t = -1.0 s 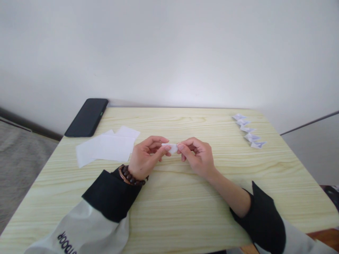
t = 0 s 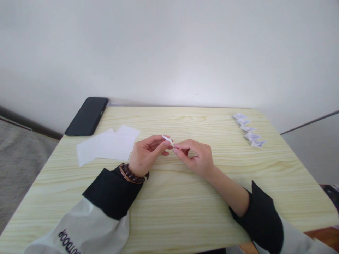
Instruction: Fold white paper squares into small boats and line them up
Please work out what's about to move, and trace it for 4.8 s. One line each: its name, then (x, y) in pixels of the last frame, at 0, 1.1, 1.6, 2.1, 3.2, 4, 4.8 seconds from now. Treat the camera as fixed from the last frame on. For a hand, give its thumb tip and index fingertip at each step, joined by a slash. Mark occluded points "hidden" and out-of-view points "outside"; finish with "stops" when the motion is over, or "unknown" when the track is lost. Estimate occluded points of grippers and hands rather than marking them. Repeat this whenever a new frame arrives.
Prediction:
left hand: (172, 143)/(171, 141) (173, 148)/(173, 140) (173, 150)/(173, 139) (172, 149)/(173, 140) (174, 148)/(172, 135) (174, 146)/(171, 143) (175, 148)/(173, 147)

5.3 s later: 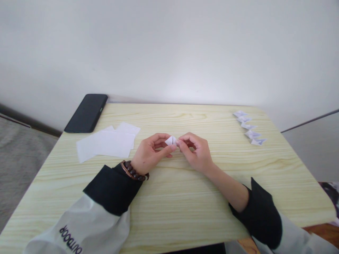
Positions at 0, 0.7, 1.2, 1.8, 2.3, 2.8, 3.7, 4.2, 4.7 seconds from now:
left hand: (177, 146)/(173, 140) (174, 144)/(174, 150) (174, 144)/(169, 142) (174, 146)/(171, 145) (173, 142)/(170, 141) (175, 144)/(173, 142) (174, 142)/(171, 139) (174, 144)/(170, 143) (174, 143)/(172, 142)
right hand: (178, 144)/(177, 146) (178, 145)/(177, 147) (177, 144)/(177, 146) (175, 146)/(176, 149) (175, 146)/(178, 150) (174, 147)/(177, 149) (172, 149)/(177, 154) (173, 148)/(178, 153) (172, 150)/(174, 153)

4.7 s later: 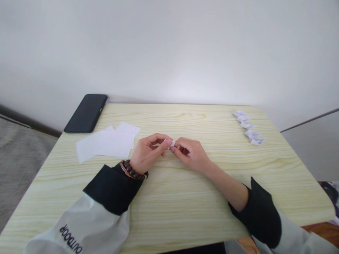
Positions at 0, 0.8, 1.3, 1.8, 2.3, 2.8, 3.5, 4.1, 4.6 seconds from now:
left hand: (173, 143)/(171, 141) (171, 143)/(169, 144) (171, 140)/(168, 141) (174, 146)/(169, 140) (174, 147)/(171, 145) (171, 146)/(171, 146) (171, 140)/(169, 140) (163, 135)/(159, 132) (169, 144)/(167, 142)
right hand: (172, 150)/(174, 153) (175, 147)/(174, 151) (178, 142)/(176, 146) (178, 141)/(176, 145) (176, 144)/(174, 143) (175, 146)/(174, 148) (177, 142)/(175, 143) (181, 139)/(180, 138) (181, 139)/(178, 137)

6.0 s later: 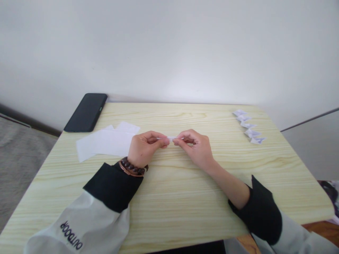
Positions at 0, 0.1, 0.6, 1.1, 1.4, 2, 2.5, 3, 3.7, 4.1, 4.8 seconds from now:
left hand: (170, 140)/(166, 139) (169, 139)/(166, 136) (170, 145)/(172, 140) (169, 145)/(172, 143) (170, 146)/(174, 145) (169, 143)/(170, 142) (170, 144)/(170, 140) (171, 147)/(171, 140) (170, 146)/(169, 139) (169, 145)/(173, 144) (171, 145)/(170, 145)
right hand: (175, 141)/(178, 141) (176, 140)/(179, 140) (178, 140)/(179, 139) (178, 148)/(174, 144) stops

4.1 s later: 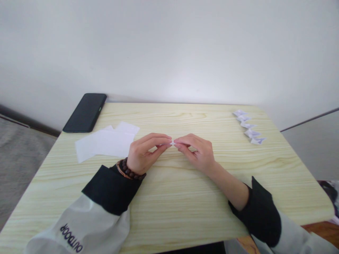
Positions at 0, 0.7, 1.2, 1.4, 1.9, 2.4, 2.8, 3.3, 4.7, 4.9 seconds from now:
left hand: (169, 146)/(173, 144) (171, 145)/(170, 145) (170, 140)/(170, 139) (170, 140)/(168, 137) (169, 140)/(167, 137) (171, 144)/(166, 141) (168, 140)/(168, 136) (168, 139)/(168, 136) (164, 142)/(169, 143) (164, 143)/(169, 143)
right hand: (179, 147)/(174, 144) (177, 146)/(174, 146) (180, 139)/(176, 141) (180, 138)/(176, 141) (180, 138)/(179, 145) (176, 146)/(177, 151) (179, 142)/(176, 151) (182, 139)/(184, 151) (178, 143)/(174, 143) (179, 143)/(175, 145)

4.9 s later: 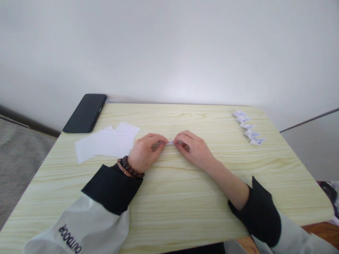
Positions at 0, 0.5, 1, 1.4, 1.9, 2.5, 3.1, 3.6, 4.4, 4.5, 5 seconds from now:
folded white paper boat: (171, 143) (171, 143) (172, 146) (172, 146) (172, 144) (172, 147) (173, 151) stops
left hand: (164, 144)/(169, 143) (167, 144)/(169, 143) (168, 146)/(170, 144) (166, 147)/(169, 142) (167, 146)/(167, 145) (168, 148)/(169, 146) (169, 153)/(172, 151) (170, 153)/(169, 152) (172, 150)/(169, 150) (171, 150)/(169, 151) (169, 148)/(167, 149)
right hand: (179, 144)/(175, 145) (177, 145)/(174, 146) (174, 149)/(174, 147) (174, 150)/(173, 146) (178, 146)/(175, 149) (175, 149)/(173, 148) (176, 152)/(174, 151) (173, 151)/(174, 151) stops

